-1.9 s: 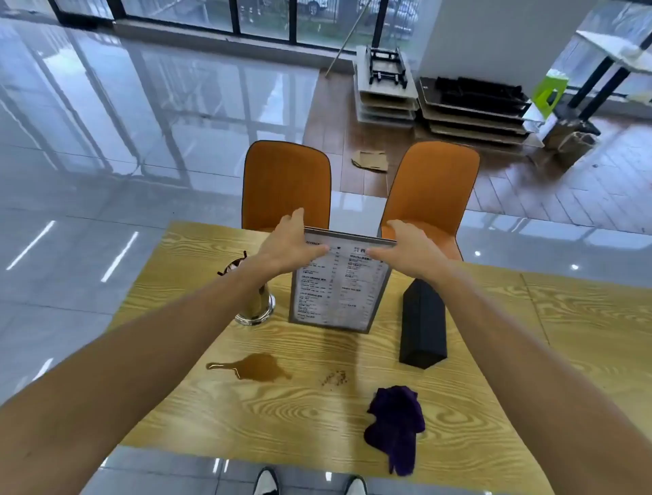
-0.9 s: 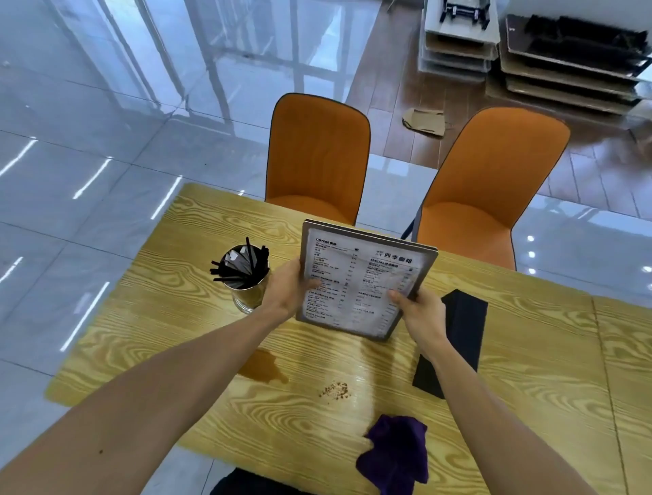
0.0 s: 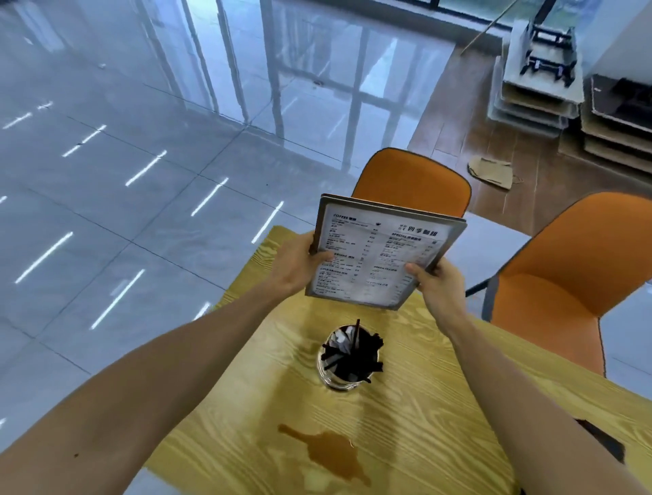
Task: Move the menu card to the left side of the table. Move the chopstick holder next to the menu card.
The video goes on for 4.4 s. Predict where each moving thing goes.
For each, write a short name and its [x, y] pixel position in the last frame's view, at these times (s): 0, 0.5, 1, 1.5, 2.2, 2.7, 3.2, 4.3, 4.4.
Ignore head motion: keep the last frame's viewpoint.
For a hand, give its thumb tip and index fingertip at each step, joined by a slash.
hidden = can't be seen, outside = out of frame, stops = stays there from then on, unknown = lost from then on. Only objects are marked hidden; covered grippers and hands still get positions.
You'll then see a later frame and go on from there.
framed menu card: [379, 255] [288, 240] [273, 234] stops
metal chopstick holder: [348, 358] [348, 358] [348, 358] [348, 358] [348, 358] [348, 358] [339, 351] [220, 317] [216, 317]
left hand: [332, 252]/[333, 242] [249, 246]/[250, 238] [238, 243]/[237, 234] [253, 258]/[229, 242] [374, 328]/[353, 298] [372, 399]/[327, 331] [340, 377]/[324, 339] [201, 338]/[187, 310] [196, 338]/[181, 310]
right hand: [410, 264]/[413, 253] [320, 237]/[322, 227] [303, 225]/[307, 217] [316, 238]/[329, 224] [424, 328]/[432, 305] [382, 399]/[409, 341] [333, 382]/[351, 334] [200, 345]/[220, 299] [197, 345]/[214, 300]

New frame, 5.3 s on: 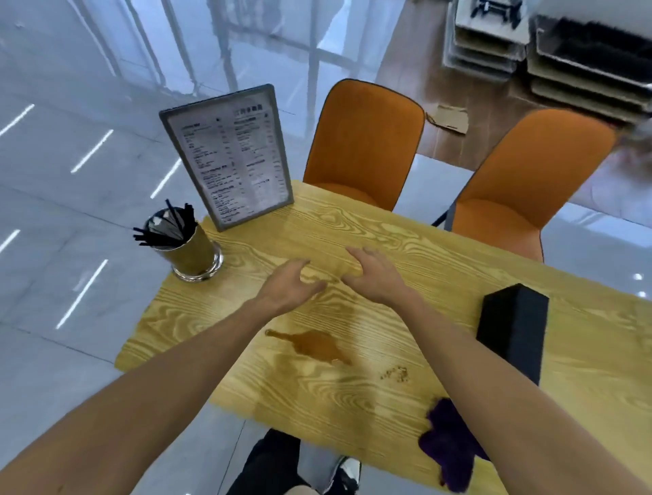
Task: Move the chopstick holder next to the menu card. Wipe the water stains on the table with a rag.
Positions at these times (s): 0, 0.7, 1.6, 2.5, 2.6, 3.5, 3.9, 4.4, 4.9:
purple rag: [450, 443] [430, 433] [456, 403] [346, 258] [339, 275] [317, 348] [312, 353] [317, 311] [314, 291]
left hand: [328, 280]/[309, 259] [473, 433]/[468, 391] [451, 425]/[457, 426] [295, 250]/[291, 246] [278, 258]/[272, 259] [282, 364]/[289, 332] [277, 372]/[283, 343] [297, 323]/[299, 293] [293, 301]/[300, 278]
right hand: [341, 275]/[349, 246] [481, 430]/[477, 391] [548, 437]/[543, 440] [428, 260]/[417, 267] [409, 277]/[394, 279] [317, 386]/[333, 352] [313, 387]/[323, 362] [313, 324]/[316, 302] [311, 304]/[311, 286]

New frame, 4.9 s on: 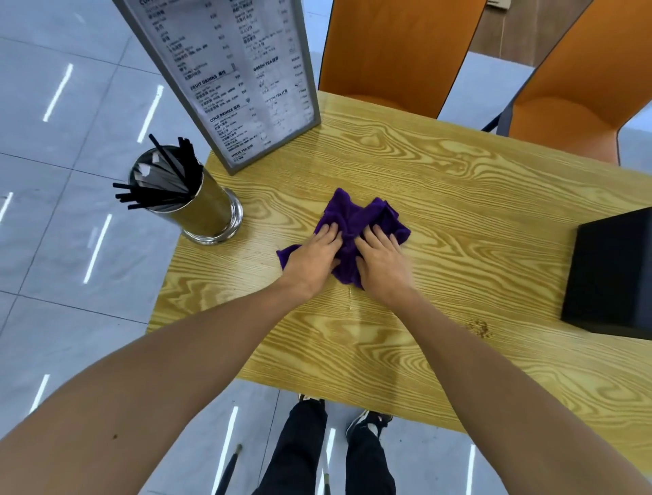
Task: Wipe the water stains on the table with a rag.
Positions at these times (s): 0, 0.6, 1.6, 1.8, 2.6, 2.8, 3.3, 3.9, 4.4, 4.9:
purple rag: [349, 235] [347, 344] [358, 269] [358, 235] [356, 298] [358, 331] [392, 329] [458, 270] [476, 323] [492, 392]
left hand: [337, 255]/[342, 226] [331, 376]/[336, 363] [340, 291]/[342, 260] [343, 256]/[349, 223] [332, 324]/[342, 296] [326, 375]/[341, 344] [362, 329]/[372, 310] [441, 289]/[439, 275] [466, 349]/[462, 334] [480, 411]/[480, 398]
right hand: [359, 257]/[355, 233] [362, 364]/[350, 351] [374, 294]/[375, 261] [371, 255]/[373, 224] [375, 319]/[369, 293] [379, 360]/[370, 330] [414, 324]/[399, 318] [487, 282]/[473, 268] [499, 335]/[482, 320] [516, 403]/[504, 395]

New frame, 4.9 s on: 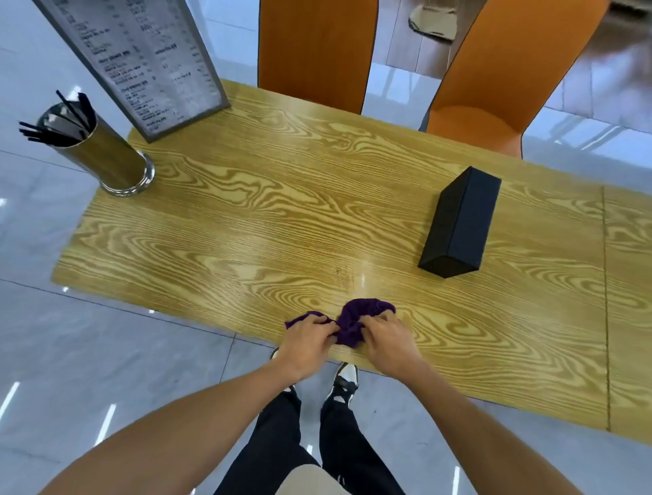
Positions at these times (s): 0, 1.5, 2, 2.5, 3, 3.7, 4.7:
purple rag: [348, 320] [341, 335] [344, 257] [345, 322] [345, 351] [340, 245] [353, 356]
left hand: [334, 333]/[340, 326] [322, 334]/[336, 322] [329, 270]/[339, 250] [330, 336]/[343, 318] [323, 363]/[335, 341] [323, 268]/[331, 245] [342, 377]/[352, 367]
right hand: [365, 328]/[361, 325] [359, 350]/[353, 329] [371, 270]/[364, 250] [371, 345]/[368, 320] [377, 374]/[362, 354] [368, 268]/[361, 245] [379, 376]/[355, 349]

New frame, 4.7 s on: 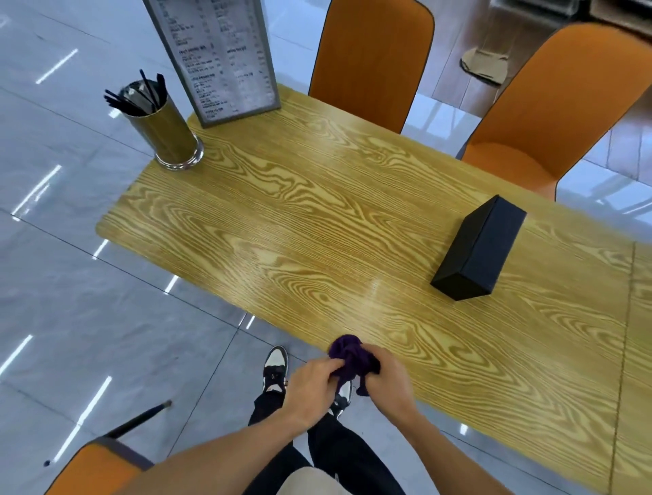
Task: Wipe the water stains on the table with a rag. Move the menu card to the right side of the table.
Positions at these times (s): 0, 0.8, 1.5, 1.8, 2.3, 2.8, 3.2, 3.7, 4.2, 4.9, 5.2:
framed menu card: [219, 53] [219, 53] [219, 53] [219, 53] [219, 53] [221, 41] [251, 60] [353, 117] [404, 165] [418, 172] [418, 171]
purple rag: [351, 359] [365, 292] [371, 321] stops
left hand: [337, 373]/[349, 365] [363, 326]/[367, 295] [334, 245]/[321, 225] [282, 151]/[266, 132] [218, 43]/[163, 41] [212, 43]/[172, 54] [235, 52]/[204, 56] [339, 105]/[307, 104] [390, 155]/[356, 141] [398, 169]/[364, 151] [367, 156]/[342, 131]
right hand: [373, 379]/[354, 349] [392, 320]/[392, 291] [355, 249]/[358, 226] [316, 176]/[323, 148] [248, 65]/[271, 36] [245, 42]/[257, 35] [282, 57]/[289, 55] [386, 127]/[393, 122] [434, 181]/[443, 179] [444, 190]/[459, 197] [415, 190]/[425, 198]

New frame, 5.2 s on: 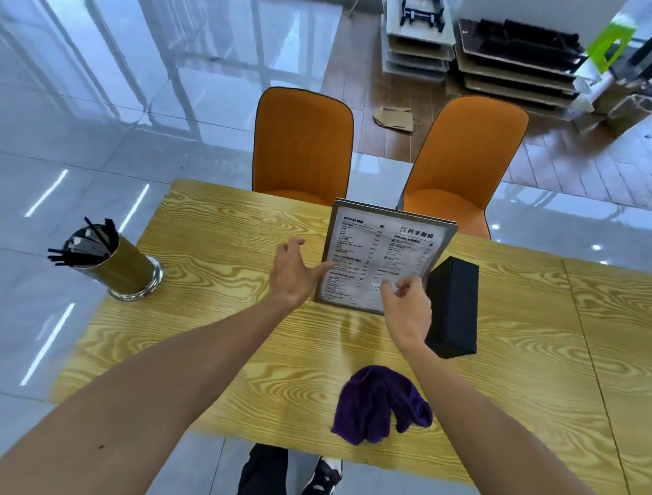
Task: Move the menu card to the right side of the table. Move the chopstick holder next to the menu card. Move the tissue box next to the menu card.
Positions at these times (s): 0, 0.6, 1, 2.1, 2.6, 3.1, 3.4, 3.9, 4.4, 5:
metal chopstick holder: [114, 263] [114, 263] [114, 263] [267, 260] [286, 264] stops
black tissue box: [452, 305] [452, 305] [452, 305] [452, 305] [452, 305] [452, 305] [452, 305] [451, 300] [447, 305] [457, 320]
left hand: [334, 261]/[304, 239] [119, 237]/[32, 195] [95, 278]/[46, 254] [262, 266]/[250, 242] [283, 276]/[269, 243] [290, 276]/[277, 245] [290, 285]/[275, 256] [368, 323]/[358, 312] [447, 334]/[449, 325] [433, 321]/[415, 313]
right hand: [385, 279]/[395, 285] [153, 264]/[184, 209] [102, 269]/[128, 219] [257, 264]/[279, 239] [276, 271]/[304, 248] [287, 273]/[307, 263] [304, 282]/[314, 283] [436, 290]/[454, 290] [458, 312]/[462, 313] [476, 348]/[470, 334]

